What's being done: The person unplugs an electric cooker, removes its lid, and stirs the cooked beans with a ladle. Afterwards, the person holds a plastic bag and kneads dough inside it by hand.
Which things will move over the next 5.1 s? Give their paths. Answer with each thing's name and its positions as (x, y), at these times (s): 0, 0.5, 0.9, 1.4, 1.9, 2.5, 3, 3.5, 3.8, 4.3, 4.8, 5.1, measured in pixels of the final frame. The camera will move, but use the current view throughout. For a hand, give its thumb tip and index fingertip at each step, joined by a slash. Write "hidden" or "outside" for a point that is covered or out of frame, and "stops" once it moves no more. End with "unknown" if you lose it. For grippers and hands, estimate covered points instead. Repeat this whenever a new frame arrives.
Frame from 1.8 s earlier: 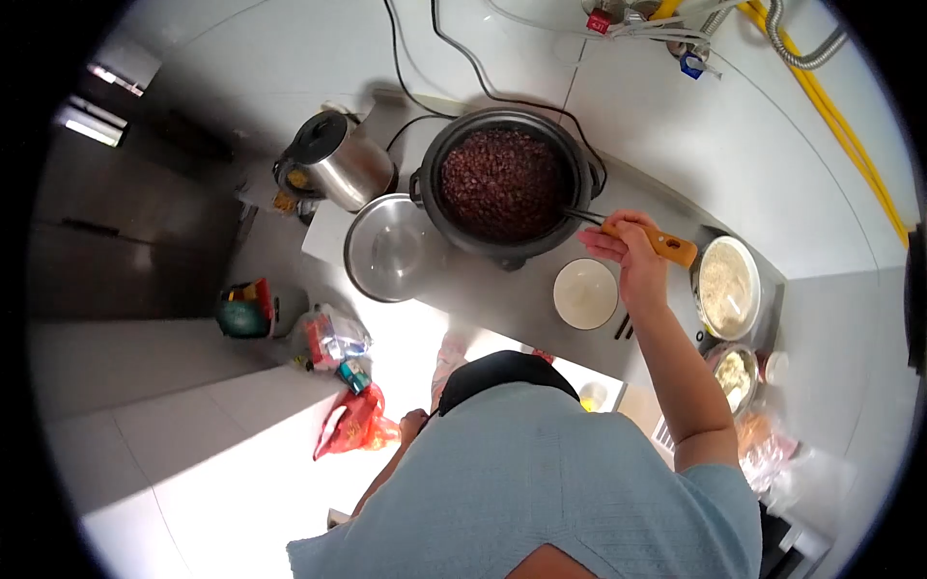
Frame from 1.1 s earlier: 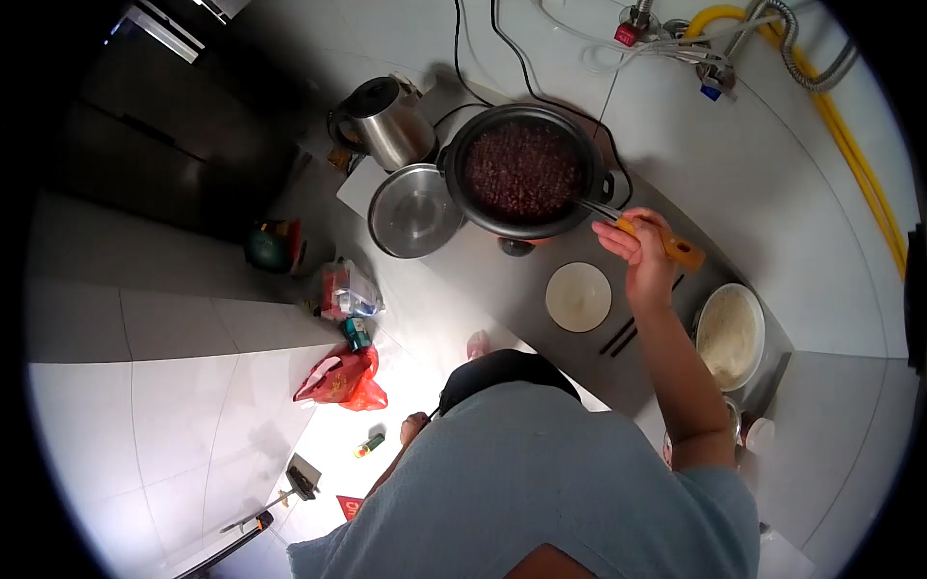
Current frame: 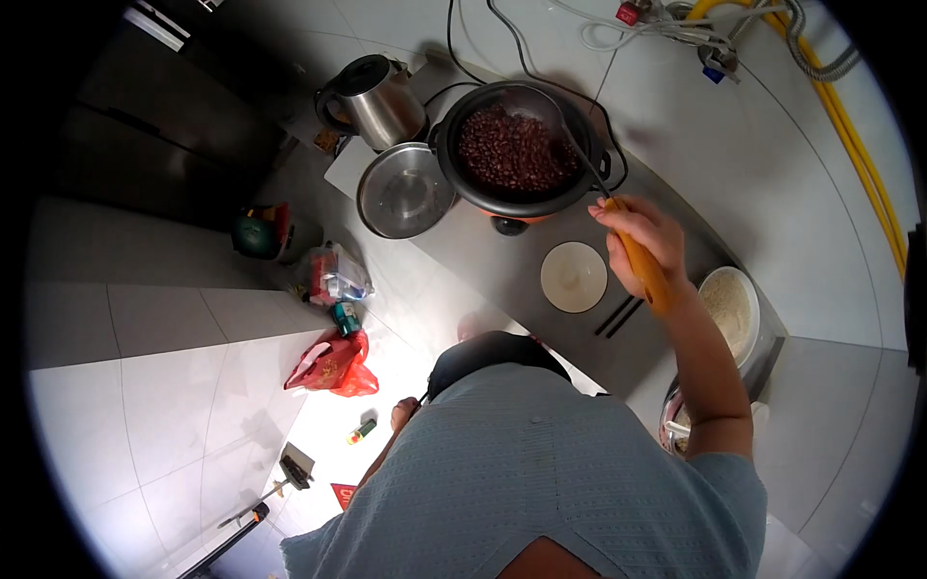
metal ladle with orange handle: (600, 184) (561, 225) (552, 203) (571, 172) (594, 168) (611, 149) (591, 166) (577, 199) (574, 193) (559, 176) (572, 202) (556, 175)
right hand: (610, 235)/(605, 215) (589, 294)/(580, 270) (578, 263)/(568, 242) (604, 180)/(595, 178) (641, 156)/(628, 156) (667, 151)/(653, 143) (617, 224)/(607, 203) (604, 254)/(592, 237) (590, 265)/(582, 239) (581, 255)/(567, 232) (598, 270)/(586, 256) (567, 230)/(557, 212)

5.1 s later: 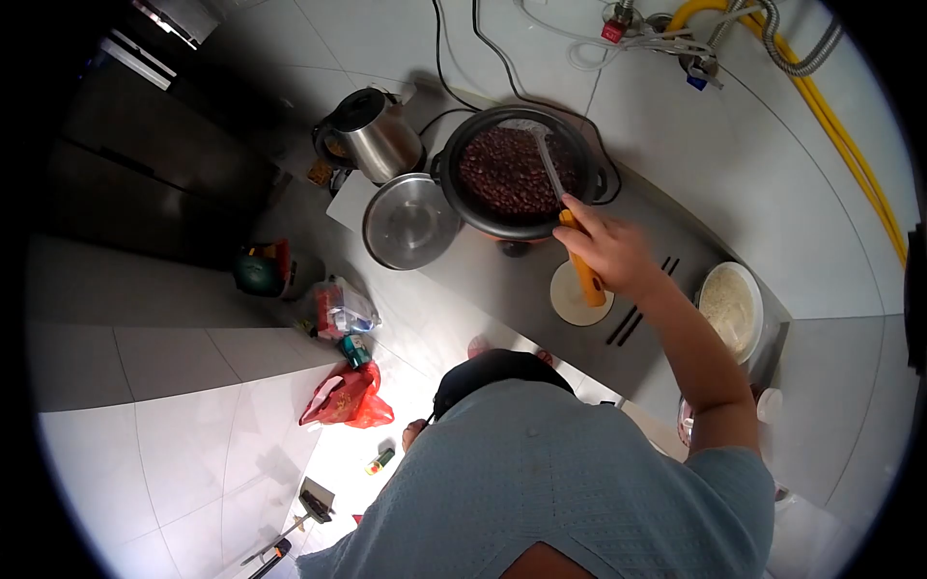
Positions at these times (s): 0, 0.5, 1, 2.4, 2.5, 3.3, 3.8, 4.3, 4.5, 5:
metal ladle with orange handle: (561, 197) (572, 203) (531, 209) (578, 195) (579, 189) (609, 188) (592, 207) (600, 203) (606, 199) (628, 207)
left hand: (429, 428)/(427, 430) (430, 431)/(428, 432) (430, 430)/(427, 430) (429, 428)/(428, 431) (430, 428)/(428, 430) (429, 426)/(426, 427) (426, 427)/(425, 429) (389, 357)/(387, 351) (394, 280)/(392, 278) (497, 187)/(505, 177)
right hand: (575, 248)/(564, 232) (603, 267)/(584, 252) (568, 262)/(560, 257) (600, 261)/(591, 245) (599, 255)/(590, 238) (638, 222)/(638, 209) (613, 242)/(612, 233) (634, 223)/(635, 213) (644, 221)/(644, 211) (673, 235)/(671, 222)

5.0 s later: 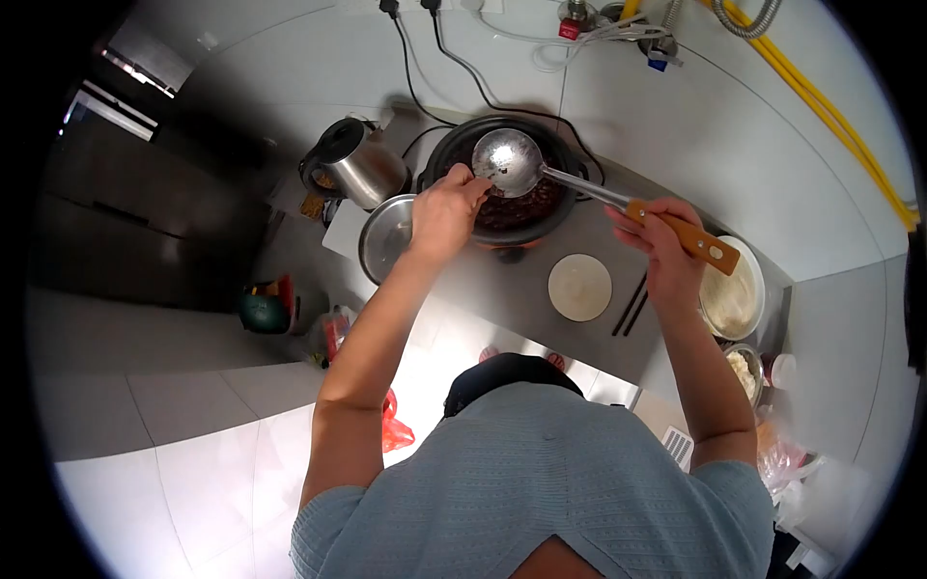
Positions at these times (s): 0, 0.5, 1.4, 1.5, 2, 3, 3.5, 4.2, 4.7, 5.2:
metal ladle with orange handle: (607, 197) (600, 195) (592, 194) (588, 198) (567, 204) stops
small white bowl: (579, 287) (579, 287) (579, 287) (579, 287) (579, 287) (635, 296) (665, 299) stops
translucent plastic bag of white powder: hidden hidden hidden hidden hidden (799, 511) (801, 504) (794, 493) (813, 524) (761, 478)
left hand: (481, 197)/(487, 186) (474, 181)/(472, 179) (497, 194)/(502, 185) (542, 224)/(540, 217) (485, 553)/(538, 561) (614, 290)/(615, 293) (629, 292)/(617, 284) (538, 334)/(527, 333) (561, 354)/(559, 345) (590, 376)/(592, 347)
right hand: (654, 216)/(649, 205) (637, 210)/(636, 200) (627, 214)/(628, 203) (624, 213)/(623, 202) (597, 242)/(589, 232) (687, 459)/(693, 448) (785, 523)/(784, 523) (803, 515)/(802, 515) unknown

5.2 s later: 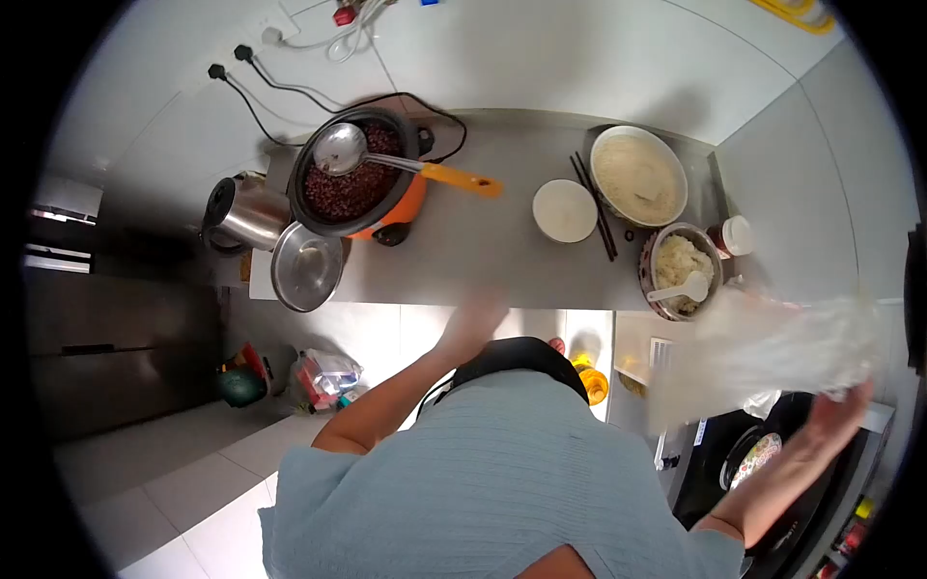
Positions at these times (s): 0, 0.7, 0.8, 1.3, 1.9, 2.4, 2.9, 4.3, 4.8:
small white bowl: (563, 211) (563, 211) (565, 211) (592, 240) (626, 251) (597, 239) stops
translucent plastic bag of white powder: (753, 355) (441, 241) (454, 235) (523, 199) (548, 218) (500, 221) (502, 234) (520, 212) (520, 212)
left hand: (505, 316)/(498, 287) (452, 253)/(452, 237) (458, 243)/(457, 224) (503, 221)/(507, 197) (505, 258)/(504, 231) (485, 273)/(485, 267) (455, 256)/(455, 252) (484, 222)/(479, 219) (494, 177)/(501, 177)
right hand: (860, 375)/(860, 355) (579, 250)/(573, 254) (581, 240)/(575, 244) (599, 269)/(592, 260) (606, 270)/(592, 273) (535, 249)/(523, 247) (576, 230)/(566, 217) (579, 188)/(561, 190) (565, 218)/(553, 212)

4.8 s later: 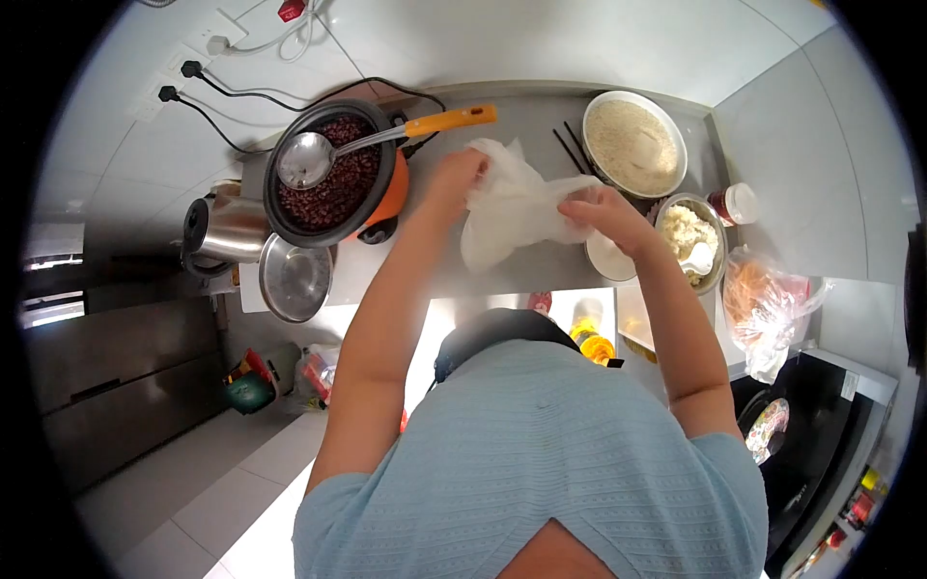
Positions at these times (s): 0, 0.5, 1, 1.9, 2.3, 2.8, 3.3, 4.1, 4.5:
translucent plastic bag of white powder: (516, 207) (505, 206) (500, 194) (497, 220) (511, 234) (517, 229) (507, 232) stops
left hand: (481, 162)/(488, 161) (488, 204)/(448, 186) (448, 196)/(458, 178) (522, 267)/(520, 249) (519, 250)/(521, 245) (524, 258)/(522, 259) (472, 231)/(469, 226) (486, 244)/(476, 244) (497, 267)/(495, 263)
right hand: (564, 207)/(550, 198) (530, 193)/(538, 174) (550, 157)/(526, 158) (558, 219)/(553, 205) (571, 227)/(571, 207) (579, 223)/(581, 203) (577, 217)/(583, 188) (511, 263)/(506, 237) (509, 266)/(502, 264)

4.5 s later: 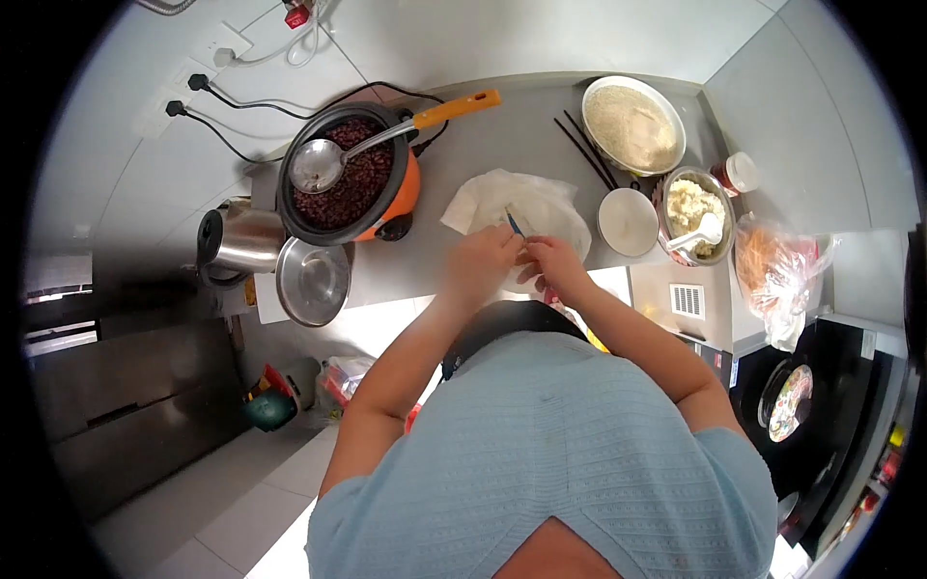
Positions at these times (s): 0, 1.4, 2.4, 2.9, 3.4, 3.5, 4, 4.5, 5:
small spoon with blue handle: (514, 224) (528, 259) (556, 247) (585, 248) (606, 238) (613, 238) (635, 204) (644, 236) (639, 241)
left hand: (515, 248)/(514, 243) (471, 264)/(462, 248) (480, 244)/(469, 235) (490, 230)/(477, 227) (486, 215)/(478, 217) (483, 213)/(477, 216) (457, 220)/(459, 224) (477, 225)/(470, 217) (473, 218)/(472, 222)
right hand: (527, 247)/(520, 246) (548, 260)/(547, 260) (588, 261)/(583, 246) (619, 267)/(616, 252) (643, 263)/(641, 247) (649, 261)/(647, 247) (666, 232)/(665, 219) (661, 260)/(663, 250) (649, 265)/(657, 253)

